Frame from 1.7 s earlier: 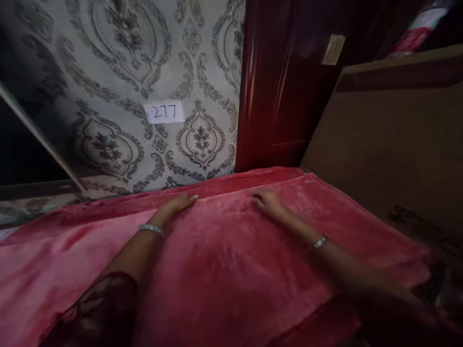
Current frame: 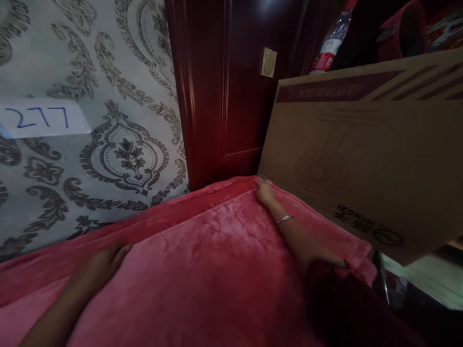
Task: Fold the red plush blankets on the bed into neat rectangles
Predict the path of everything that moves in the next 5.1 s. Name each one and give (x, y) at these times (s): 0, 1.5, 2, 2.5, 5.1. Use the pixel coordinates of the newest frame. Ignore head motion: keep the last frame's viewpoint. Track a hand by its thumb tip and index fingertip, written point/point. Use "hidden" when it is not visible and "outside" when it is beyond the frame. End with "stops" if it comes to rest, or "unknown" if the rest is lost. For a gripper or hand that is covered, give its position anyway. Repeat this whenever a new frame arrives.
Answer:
red plush blanket: (170, 294) (178, 339) outside outside outside
left hand: (128, 244)/(130, 254) (137, 256)/(135, 260) outside unknown

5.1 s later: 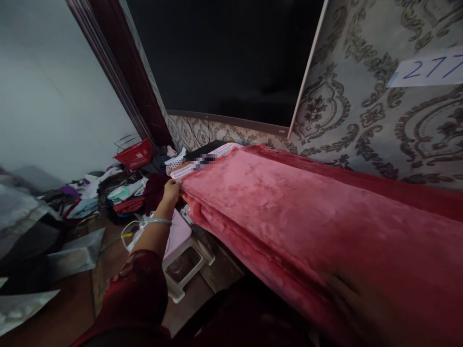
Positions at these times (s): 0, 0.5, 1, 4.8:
red plush blanket: (336, 231) (353, 242) (423, 274) hidden
left hand: (181, 181)/(182, 181) (187, 182)/(186, 186) (207, 178)/(200, 163) unknown
right hand: (326, 286)/(307, 266) (336, 303)/(319, 267) (406, 307)/(390, 267) unknown

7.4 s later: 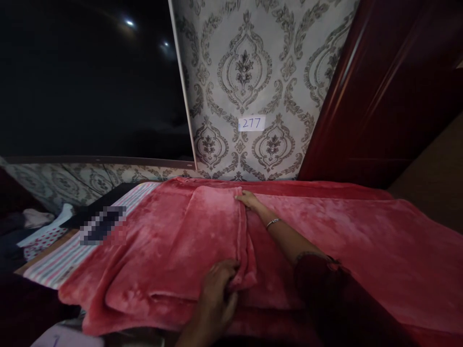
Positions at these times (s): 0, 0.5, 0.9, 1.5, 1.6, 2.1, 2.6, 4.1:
red plush blanket: (300, 243) (301, 243) (303, 244) (316, 248) (317, 249) (319, 250) (317, 251) (304, 243)
left hand: (226, 288)/(239, 271) (248, 291)/(262, 282) (253, 293)/(268, 281) (263, 294)/(273, 286) (263, 294)/(273, 286) (264, 295)/(275, 287) (269, 297)/(278, 290) (202, 209)/(200, 202)
right hand: (234, 198)/(236, 198) (246, 190)/(245, 186) (249, 196)/(249, 184) (255, 222)/(260, 223) (255, 225)/(260, 226) (262, 239)/(268, 241) (265, 247)/(271, 249) (250, 203)/(251, 191)

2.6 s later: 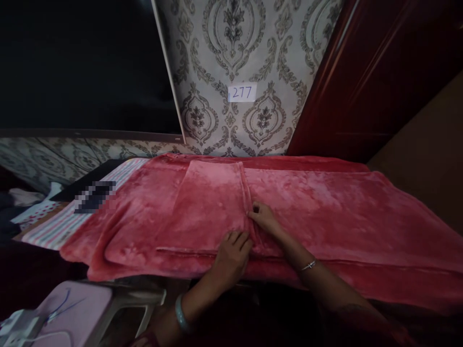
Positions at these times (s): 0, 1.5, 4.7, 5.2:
left hand: (247, 248)/(255, 242) (190, 181)/(189, 176) unknown
right hand: (248, 213)/(253, 214) (237, 176)/(239, 166) (245, 202)/(252, 207) (245, 211)/(251, 214)

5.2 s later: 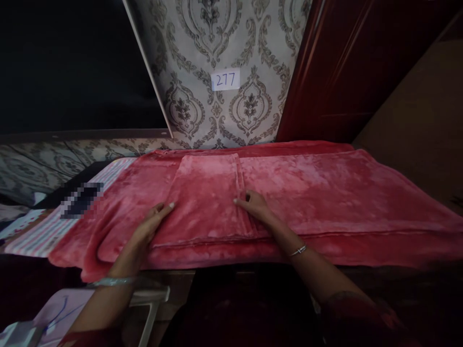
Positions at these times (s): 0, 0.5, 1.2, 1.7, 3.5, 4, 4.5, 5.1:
red plush blanket: (284, 195) (281, 195) (274, 197) (271, 194) (276, 197) (281, 195) stops
right hand: (237, 198)/(243, 201) (239, 208)/(242, 190) (235, 176)/(238, 162) (231, 165)/(229, 156) (233, 190)/(235, 172) (238, 202)/(241, 183) (249, 212)/(242, 198) (242, 198)/(239, 194)

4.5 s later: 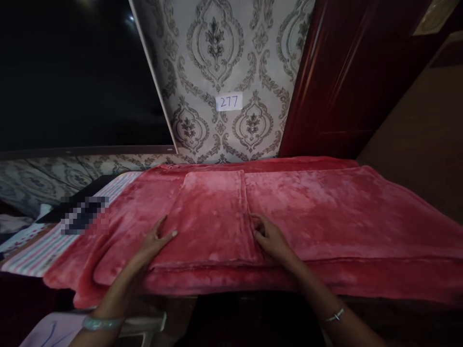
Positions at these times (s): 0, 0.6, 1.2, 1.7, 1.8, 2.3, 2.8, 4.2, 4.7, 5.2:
red plush blanket: (288, 214) (288, 213) (285, 216) (279, 216) (277, 215) (277, 213) (277, 213) (284, 218) stops
left hand: (174, 228)/(166, 215) (176, 226)/(168, 203) (209, 190)/(205, 181) (209, 191)/(207, 182) (209, 191)/(207, 183) (210, 190)/(207, 182) (198, 180)/(196, 176) unknown
right hand: (254, 232)/(247, 216) (246, 216)/(243, 211) (218, 213)/(226, 195) (209, 181)/(208, 173) (210, 184)/(212, 176) (230, 183)/(236, 176) (230, 183)/(236, 176) (229, 184)/(233, 176) (217, 210)/(223, 195) (226, 210)/(232, 196)

